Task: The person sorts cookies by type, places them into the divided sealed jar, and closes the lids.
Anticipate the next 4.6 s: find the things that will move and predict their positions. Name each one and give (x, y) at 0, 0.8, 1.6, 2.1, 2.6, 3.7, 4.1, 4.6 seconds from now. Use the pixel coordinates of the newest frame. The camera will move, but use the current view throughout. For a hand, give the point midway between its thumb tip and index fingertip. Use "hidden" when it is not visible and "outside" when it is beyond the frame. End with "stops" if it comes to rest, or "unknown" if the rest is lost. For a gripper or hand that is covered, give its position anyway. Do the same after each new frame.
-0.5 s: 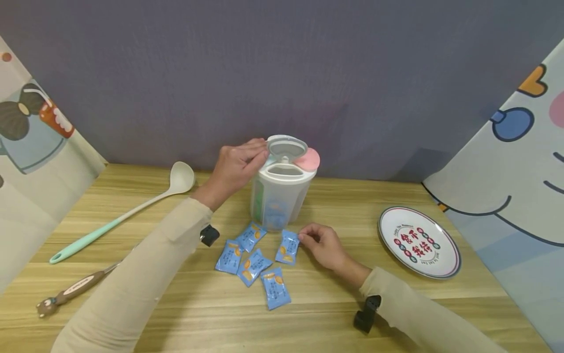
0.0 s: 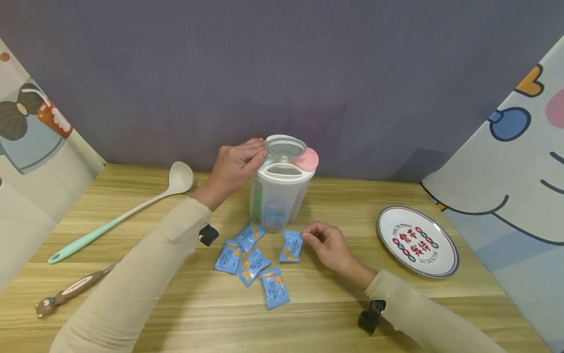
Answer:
blue cookie packet: (292, 246) (295, 229) (302, 199) (301, 169) (299, 154) (293, 167) hidden hidden
right hand: (305, 237) (313, 225) (321, 192) (324, 164) (323, 149) (309, 163) (310, 165) (313, 168)

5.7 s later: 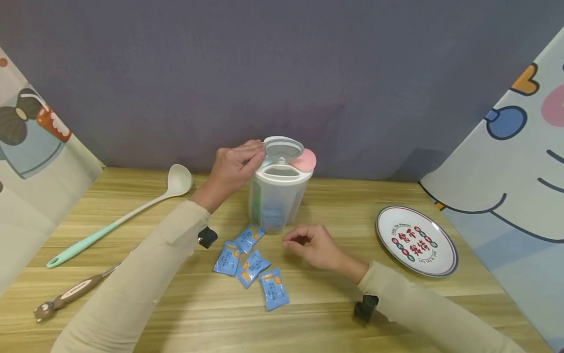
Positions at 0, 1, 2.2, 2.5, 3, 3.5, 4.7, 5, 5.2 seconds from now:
blue cookie packet: (274, 289) (274, 289) (279, 290) (283, 288) (282, 276) (287, 244) (294, 163) (294, 155) (292, 155)
right hand: (287, 246) (276, 276) (286, 276) (291, 275) (292, 262) (301, 234) (318, 159) (318, 150) (316, 150)

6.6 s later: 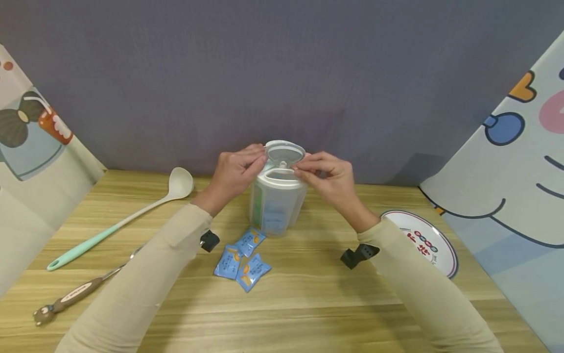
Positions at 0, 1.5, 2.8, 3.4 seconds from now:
right hand: (300, 171) (282, 237) (268, 270) (265, 273)

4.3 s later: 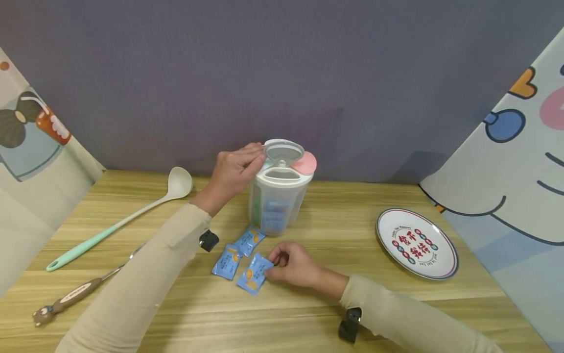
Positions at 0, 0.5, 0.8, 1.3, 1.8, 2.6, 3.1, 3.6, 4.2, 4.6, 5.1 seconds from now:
blue cookie packet: (255, 274) (263, 266) (272, 258) (290, 235) (301, 204) (298, 162) (291, 162) hidden hidden hidden hidden
right hand: (269, 272) (279, 262) (287, 253) (307, 228) (320, 194) (320, 156) (312, 156) (305, 166) (311, 173) (298, 197) (272, 234)

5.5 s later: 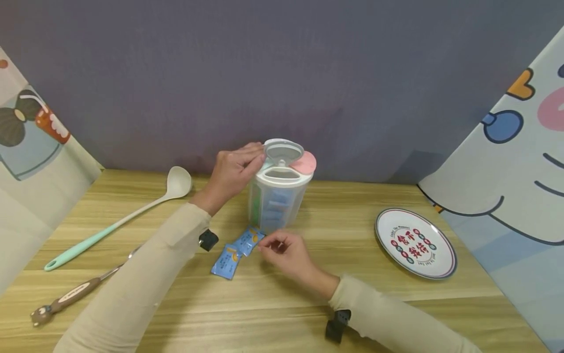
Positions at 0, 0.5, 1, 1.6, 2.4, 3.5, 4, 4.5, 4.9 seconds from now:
blue cookie packet: (248, 241) (248, 241) (248, 241) (246, 240) (262, 252) (281, 245) (289, 223) (298, 181) (296, 157)
right hand: (262, 251) (266, 245) (258, 242) (256, 243) (271, 252) (290, 242) (303, 221) (317, 179) (315, 156)

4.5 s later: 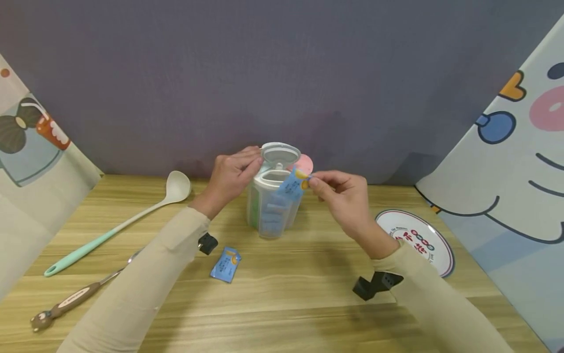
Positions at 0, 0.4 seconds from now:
blue cookie packet: (294, 182) (292, 160)
right hand: (313, 180) (311, 158)

